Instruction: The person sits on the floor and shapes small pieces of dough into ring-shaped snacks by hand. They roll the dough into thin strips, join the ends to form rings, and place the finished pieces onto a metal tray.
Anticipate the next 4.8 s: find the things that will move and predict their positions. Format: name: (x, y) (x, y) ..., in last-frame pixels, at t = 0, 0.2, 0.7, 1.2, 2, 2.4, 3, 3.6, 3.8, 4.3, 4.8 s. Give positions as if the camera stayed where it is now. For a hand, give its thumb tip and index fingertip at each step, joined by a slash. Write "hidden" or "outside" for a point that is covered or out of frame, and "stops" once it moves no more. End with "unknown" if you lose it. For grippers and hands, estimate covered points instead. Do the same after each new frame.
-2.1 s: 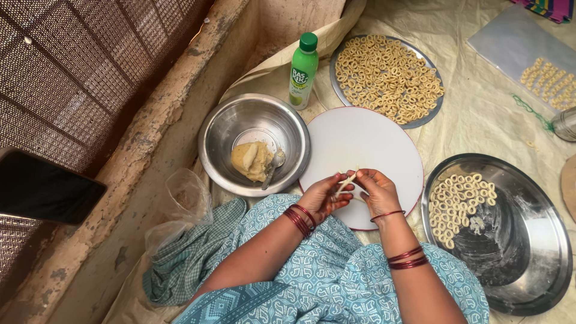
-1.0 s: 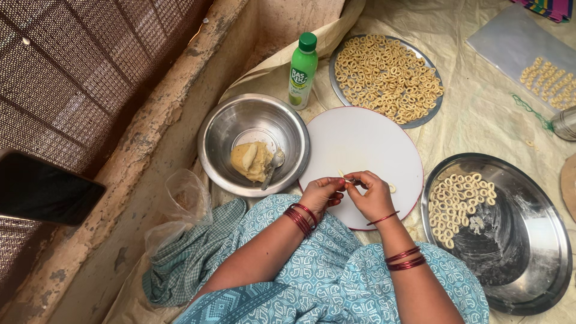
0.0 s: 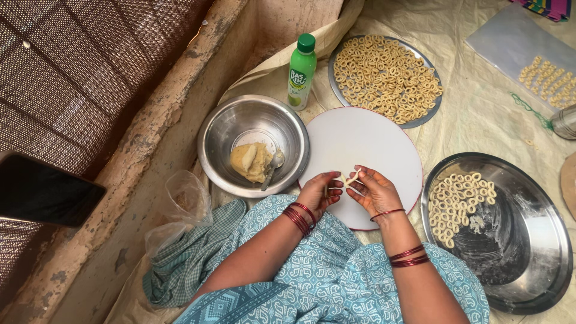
dough strip shaped into a ring: (347, 181) (325, 182) (323, 196) hidden hidden (333, 206) (337, 203) (341, 201) (342, 200) (344, 197) (346, 195)
left hand: (332, 174)/(340, 175) (314, 162)/(338, 170) (299, 153)/(351, 163) (302, 164)/(346, 164) (305, 164)/(351, 178) (308, 166)/(357, 185) (304, 164)/(346, 168) (304, 163)/(359, 178) (302, 160)/(353, 170) (305, 162)/(359, 179) (318, 163)/(348, 170)
right hand: (362, 173)/(358, 169) (359, 173)/(357, 171) (348, 175)/(345, 165) (309, 185)/(313, 156) (320, 178)/(328, 152) (335, 171)/(345, 146) (323, 177)/(329, 150) (362, 163)/(373, 141) (339, 173)/(348, 149) (340, 172)/(347, 148) (347, 183)/(347, 183)

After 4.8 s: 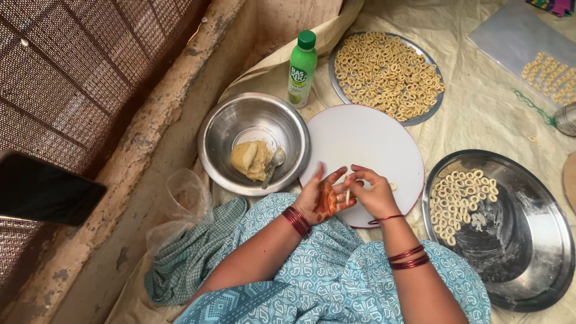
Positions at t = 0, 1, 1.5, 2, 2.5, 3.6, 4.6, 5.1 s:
dough strip shaped into a ring: (347, 194) (345, 180) (343, 178) (346, 176) (343, 177) (348, 184) stops
left hand: (319, 162)/(349, 169) (341, 180)/(340, 170) (335, 173)/(340, 177) (341, 180)/(343, 175) (342, 181)/(342, 178) (343, 185)/(344, 186) (341, 182)/(341, 177) (343, 182)/(346, 180)

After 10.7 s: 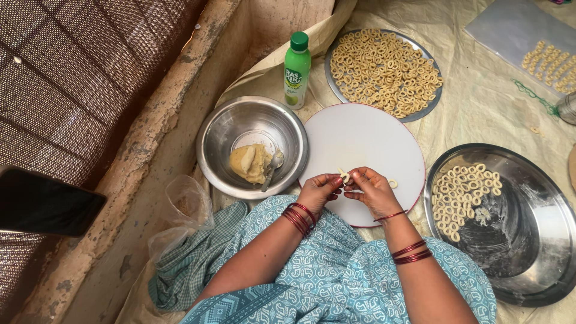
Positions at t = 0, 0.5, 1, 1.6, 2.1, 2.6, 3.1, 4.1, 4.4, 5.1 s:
left hand: (339, 180)/(341, 179) (336, 177)/(342, 176) (338, 178)/(343, 178) (331, 174)/(332, 166) (347, 192)/(331, 195) (343, 193)/(332, 190) (342, 206)/(331, 198) (343, 183)/(343, 179) (343, 176)/(342, 177) (348, 186)/(342, 179)
right hand: (356, 174)/(350, 175) (352, 179)/(350, 176) (352, 180)/(349, 178) (381, 169)/(381, 166) (405, 190)/(405, 192) (394, 196)/(396, 195) (394, 195)/(390, 193) (373, 189)/(364, 180) (349, 189)/(350, 184) (355, 184)/(350, 176)

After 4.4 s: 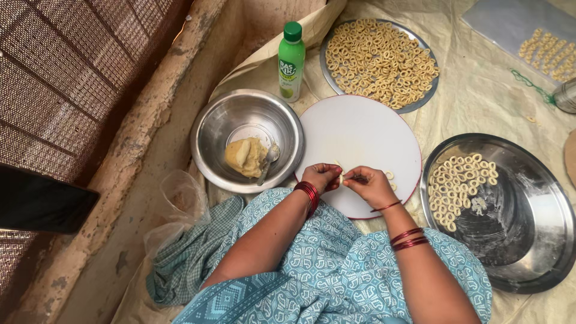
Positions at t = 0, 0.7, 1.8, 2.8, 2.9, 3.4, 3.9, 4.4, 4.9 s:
small piece of pale dough: (342, 178) (344, 174) hidden (313, 184) (316, 187) (314, 182) hidden hidden hidden
left hand: (339, 170)/(338, 171) (344, 180)/(339, 173) (289, 147)/(330, 144) (289, 154)/(329, 153) (288, 154)/(328, 154) (284, 153)/(327, 151) (287, 149)/(331, 148) (287, 154)/(333, 152) (289, 152)/(336, 154)
right hand: (346, 183)/(346, 178) (351, 177)/(346, 169) (328, 216)/(315, 179) (325, 212)/(316, 174) (324, 211)/(317, 174) (324, 213)/(309, 175) (322, 214)/(311, 176) (320, 217)/(306, 179) (322, 216)/(312, 174)

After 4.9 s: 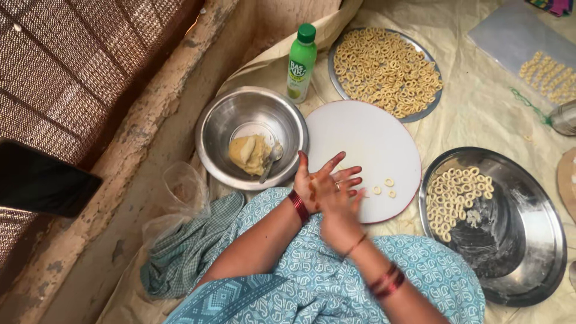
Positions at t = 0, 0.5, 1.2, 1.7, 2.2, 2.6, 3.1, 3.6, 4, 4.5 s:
left hand: (298, 148)/(345, 153) (307, 153)/(362, 165) (315, 168)/(350, 169) (319, 163)/(367, 171) (314, 164)/(345, 158) (316, 167)/(359, 172) (317, 164)/(353, 163) (320, 162)/(358, 165) (318, 163)/(351, 163) (319, 161)/(358, 162)
right hand: (326, 214)/(320, 171) (365, 172)/(375, 149) (340, 170)/(359, 147) (340, 173)/(350, 153) (339, 173)/(346, 155) (342, 178)/(350, 162) (340, 176)/(346, 157) (342, 171)/(352, 153) stops

